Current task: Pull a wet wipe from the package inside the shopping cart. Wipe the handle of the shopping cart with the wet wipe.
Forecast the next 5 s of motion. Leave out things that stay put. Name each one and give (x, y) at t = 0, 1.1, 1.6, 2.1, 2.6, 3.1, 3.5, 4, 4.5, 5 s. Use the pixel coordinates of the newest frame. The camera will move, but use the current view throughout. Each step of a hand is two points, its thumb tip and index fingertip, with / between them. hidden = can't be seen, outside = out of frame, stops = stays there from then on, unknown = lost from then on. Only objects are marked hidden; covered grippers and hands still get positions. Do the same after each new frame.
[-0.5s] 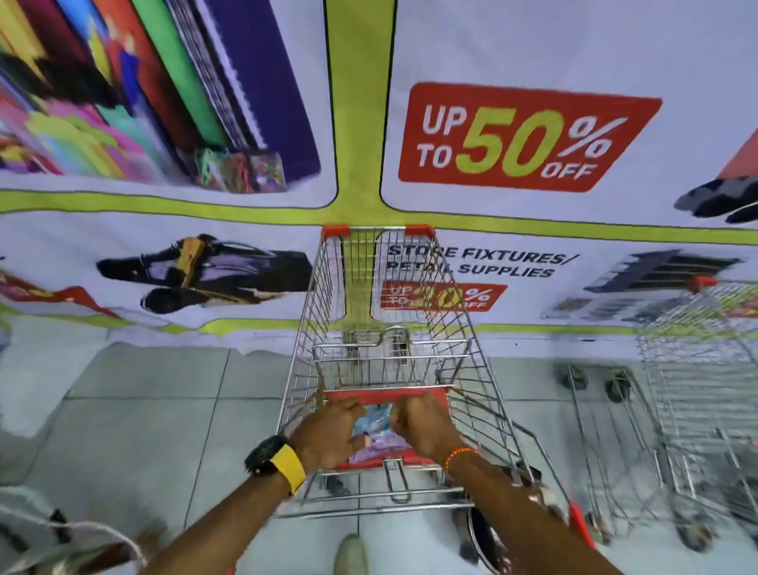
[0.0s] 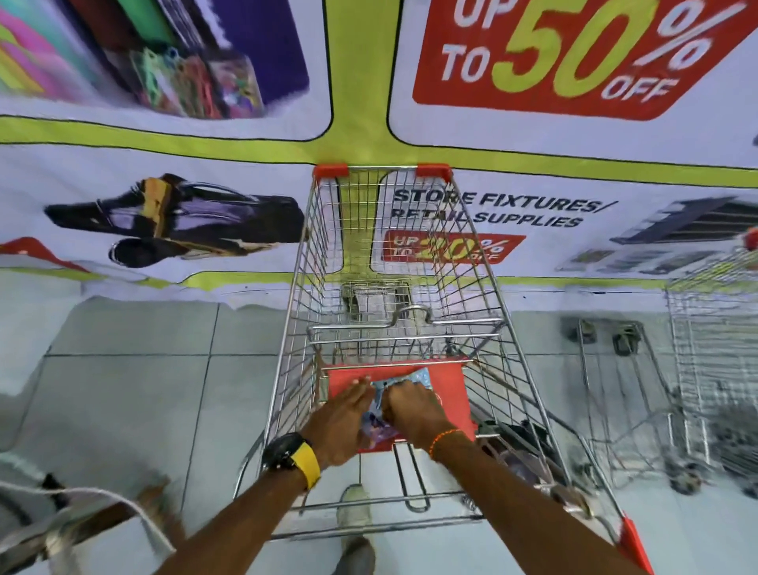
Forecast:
white wet wipe: hidden (403, 402) (420, 417) outside outside outside outside outside outside outside
left hand: (375, 433)/(366, 395) (379, 442)/(377, 380) (395, 418)/(406, 406) outside/(401, 572) outside outside/(265, 524) outside/(247, 505) (241, 569)/(245, 504) outside/(259, 516) outside/(250, 510)
right hand: (391, 406)/(393, 405) (410, 391)/(408, 393) (432, 410)/(425, 391) (510, 556)/(497, 557) outside outside outside outside outside outside

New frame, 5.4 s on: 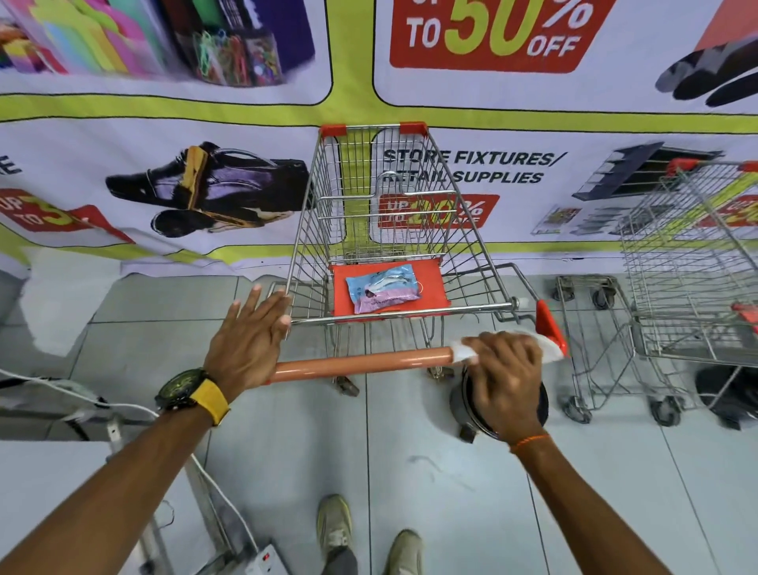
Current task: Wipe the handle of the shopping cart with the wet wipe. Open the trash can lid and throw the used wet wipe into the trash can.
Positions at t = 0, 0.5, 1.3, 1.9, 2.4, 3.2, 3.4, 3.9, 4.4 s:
white wet wipe: (507, 347) (378, 359) (514, 347) (359, 361) (548, 339) (630, 390) (653, 387) (653, 381) (651, 373)
left hand: (282, 316)/(286, 293) (288, 317)/(289, 295) (286, 318)/(289, 297) (282, 320)/(280, 290) (282, 317)/(281, 285) (578, 336)/(566, 294) (621, 333)/(610, 293) (630, 329)/(616, 294) (633, 331)/(626, 292)
right hand: (478, 352)/(468, 340) (341, 379)/(337, 352) (491, 350)/(485, 337) (327, 376)/(324, 354) (514, 352)/(504, 330) (646, 398)/(640, 392) (664, 411)/(659, 386) (647, 410)/(653, 413) (645, 395)/(657, 395)

